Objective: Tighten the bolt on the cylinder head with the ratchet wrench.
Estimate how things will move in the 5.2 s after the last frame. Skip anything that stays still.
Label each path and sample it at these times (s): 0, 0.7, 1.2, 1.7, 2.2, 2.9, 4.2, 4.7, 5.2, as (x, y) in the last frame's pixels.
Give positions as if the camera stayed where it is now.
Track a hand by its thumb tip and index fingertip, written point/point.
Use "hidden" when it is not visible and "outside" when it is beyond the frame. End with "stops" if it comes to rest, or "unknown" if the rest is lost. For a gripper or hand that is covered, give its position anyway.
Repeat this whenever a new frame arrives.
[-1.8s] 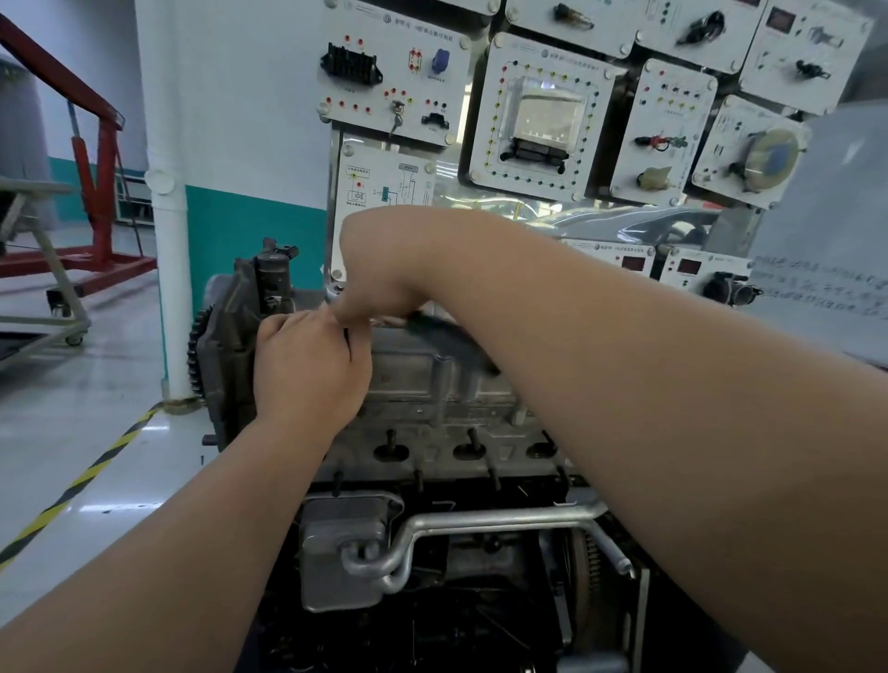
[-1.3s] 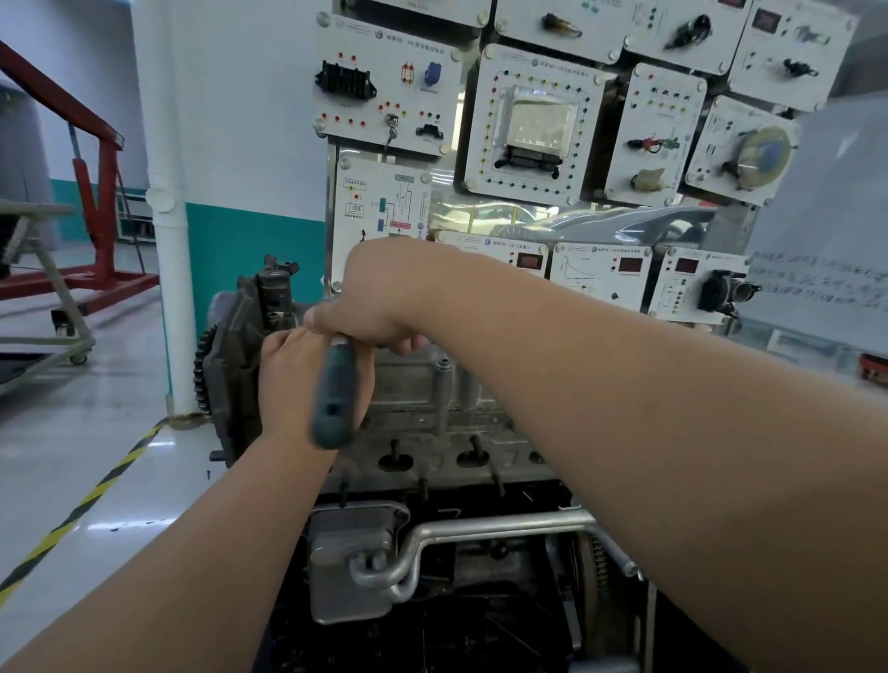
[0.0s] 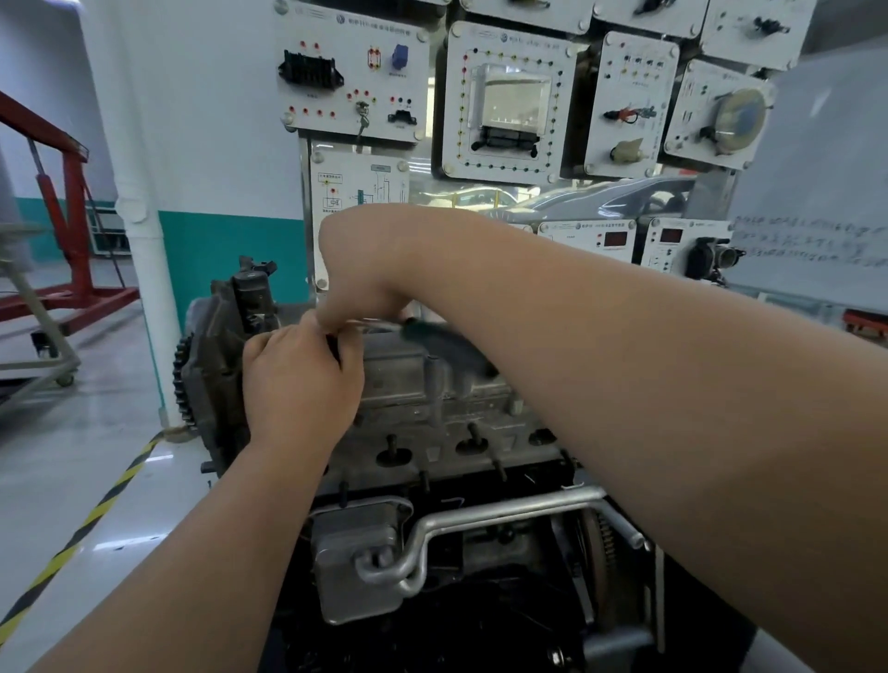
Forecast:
ratchet wrench with green handle: (423, 336) (372, 368) (320, 310) (321, 312) (290, 389) (314, 309) (324, 312) (387, 362) (329, 309)
left hand: (332, 319)/(337, 359) (328, 326)/(341, 351) (331, 312)/(341, 358) (335, 318)/(337, 361) (336, 331)/(340, 369) (330, 321)/(340, 360) (325, 326)/(345, 376) (335, 334)/(346, 365) (338, 318)/(338, 355)
right hand: (313, 301)/(351, 285) (295, 313)/(353, 312) (321, 298)/(309, 284) (316, 310)/(314, 299) (282, 306)/(317, 301) (308, 303)/(337, 300) (322, 307)/(321, 295) (296, 312)/(326, 310) (318, 306)/(323, 295)

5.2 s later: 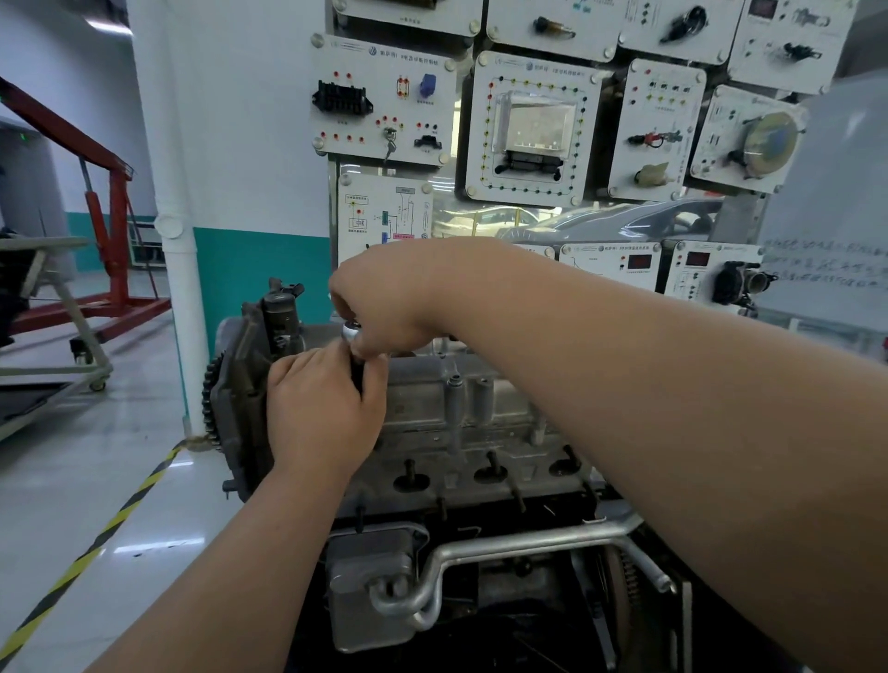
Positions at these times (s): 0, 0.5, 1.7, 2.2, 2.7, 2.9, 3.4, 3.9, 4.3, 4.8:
ratchet wrench with green handle: (354, 334) (342, 340) (347, 338) (422, 384) (344, 399) (443, 350) (344, 425) (309, 423) (355, 334) (351, 336)
left hand: (362, 344)/(361, 380) (353, 346)/(360, 390) (357, 347)/(358, 388) (360, 362)/(360, 396) (359, 361)/(362, 375) (355, 349)/(363, 392) (363, 363)/(367, 391) (361, 359)/(361, 384) (371, 353)/(361, 385) (363, 355)/(360, 389)
right hand: (344, 331)/(348, 320) (342, 327)/(332, 315) (352, 340)/(358, 323) (328, 341)/(357, 336) (326, 334)/(361, 338) (339, 341)/(359, 335) (311, 344)/(363, 355) (311, 334)/(378, 343) (350, 344)/(385, 332) (354, 334)/(380, 328)

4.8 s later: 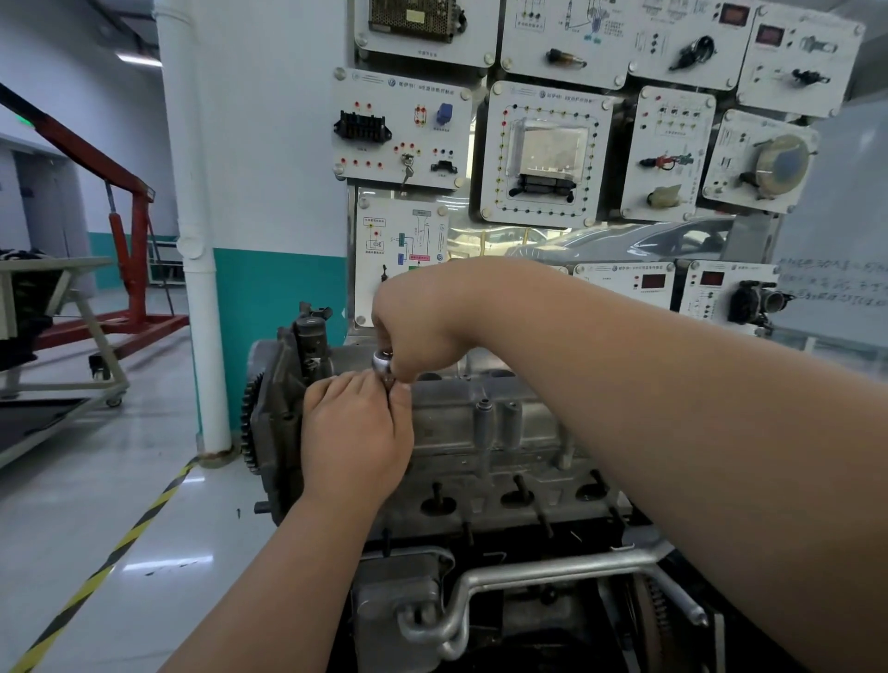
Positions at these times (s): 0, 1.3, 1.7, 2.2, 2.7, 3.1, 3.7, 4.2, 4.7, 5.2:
ratchet wrench with green handle: (384, 361) (386, 359) (389, 360) (401, 434) (471, 398) (391, 361) (389, 361) (386, 359) (390, 360) (382, 370)
left hand: (394, 379)/(390, 412) (397, 376)/(390, 415) (395, 380)/(387, 415) (385, 387)/(387, 411) (411, 383)/(394, 414) (415, 388)/(394, 413) (442, 402)/(399, 403) (441, 403)/(397, 407) (395, 391)/(393, 408) (391, 393)/(392, 410)
right hand: (387, 359)/(412, 353) (379, 376)/(416, 366) (388, 376)/(422, 362) (355, 370)/(400, 372) (356, 370)/(412, 368) (387, 376)/(419, 362) (371, 368)/(418, 352) (368, 362)/(409, 350) (370, 365)/(424, 354) (368, 368)/(381, 352)

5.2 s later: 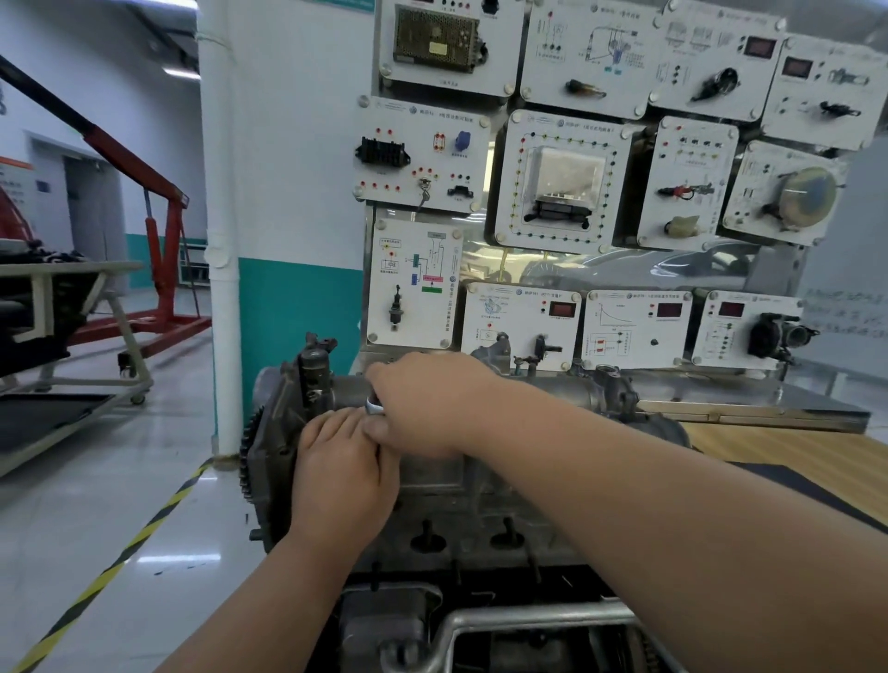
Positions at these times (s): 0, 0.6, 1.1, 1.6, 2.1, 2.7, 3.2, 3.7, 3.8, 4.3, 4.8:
ratchet wrench with green handle: (376, 408) (440, 304) (393, 326) (382, 324) (388, 322) (407, 387) (434, 351) (428, 347) (430, 345) (398, 351) (439, 336)
left hand: (383, 431)/(385, 445) (377, 360)/(378, 363) (393, 352)/(379, 352) (390, 354)/(376, 357) (390, 348)/(375, 348) (384, 345)/(369, 344) (405, 347)/(381, 350) (402, 343)/(380, 349) (399, 342)/(382, 347) (373, 339)/(368, 346) (401, 347)/(386, 348)
right hand: (362, 407)/(377, 389) (423, 298)/(429, 297) (387, 322)/(402, 327) (381, 320)/(400, 324) (388, 318)/(408, 326) (393, 331)/(398, 330) (388, 322)/(404, 323) (391, 324)/(397, 325) (390, 320)/(397, 320) (389, 321)/(398, 327) (385, 328)/(406, 323)

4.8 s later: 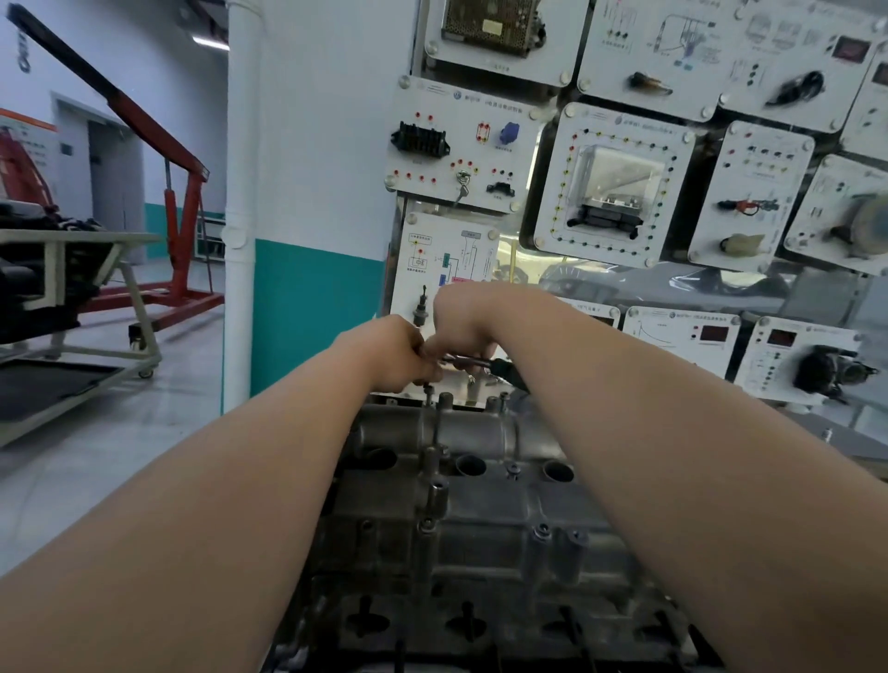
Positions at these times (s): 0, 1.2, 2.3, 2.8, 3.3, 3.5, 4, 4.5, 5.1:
ratchet wrench with green handle: (488, 366) (450, 384) (449, 397) (442, 347) (451, 385) (435, 395) (496, 350) (487, 369) (492, 355)
left hand: (441, 374)/(423, 373) (436, 365)/(416, 357) (425, 368)/(416, 364) (440, 375)/(418, 376) (425, 368)/(422, 374) (418, 366)/(409, 375) (443, 372)/(426, 381) stops
right hand: (425, 352)/(453, 350) (433, 340)/(439, 343) (426, 345)/(443, 363) (423, 352)/(444, 340) (400, 405)/(400, 366) (428, 438)/(425, 371) (542, 346)/(525, 335) (498, 378)/(490, 368) (518, 371)/(508, 345)

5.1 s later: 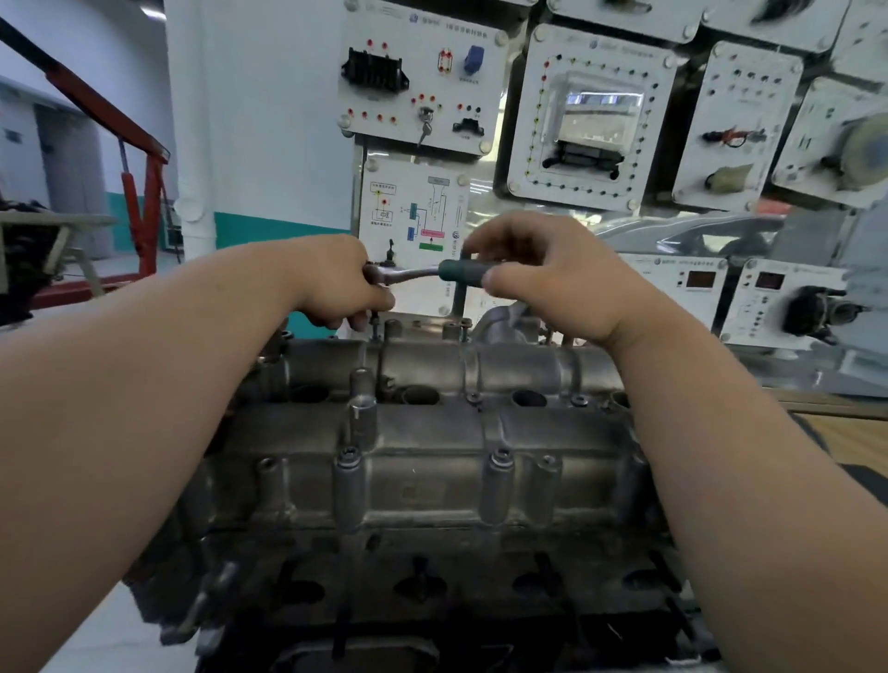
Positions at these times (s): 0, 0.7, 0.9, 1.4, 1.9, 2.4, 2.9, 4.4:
ratchet wrench with green handle: (447, 271) (419, 298) (412, 339) (463, 272) (437, 276) (463, 272) (439, 281) (438, 269)
left hand: (395, 296)/(370, 310) (388, 298)/(388, 287) (379, 298)/(383, 286) (396, 291)/(383, 287) (405, 287)/(380, 288) (398, 288)/(382, 290) (395, 292)/(381, 299) (392, 290)/(371, 294)
right hand: (475, 278)/(460, 247) (403, 313)/(382, 288) (397, 305)/(365, 306) (512, 275)/(489, 251) (452, 284)/(446, 258) (501, 269)/(497, 265) (422, 311)/(416, 264) (442, 267)/(460, 249)

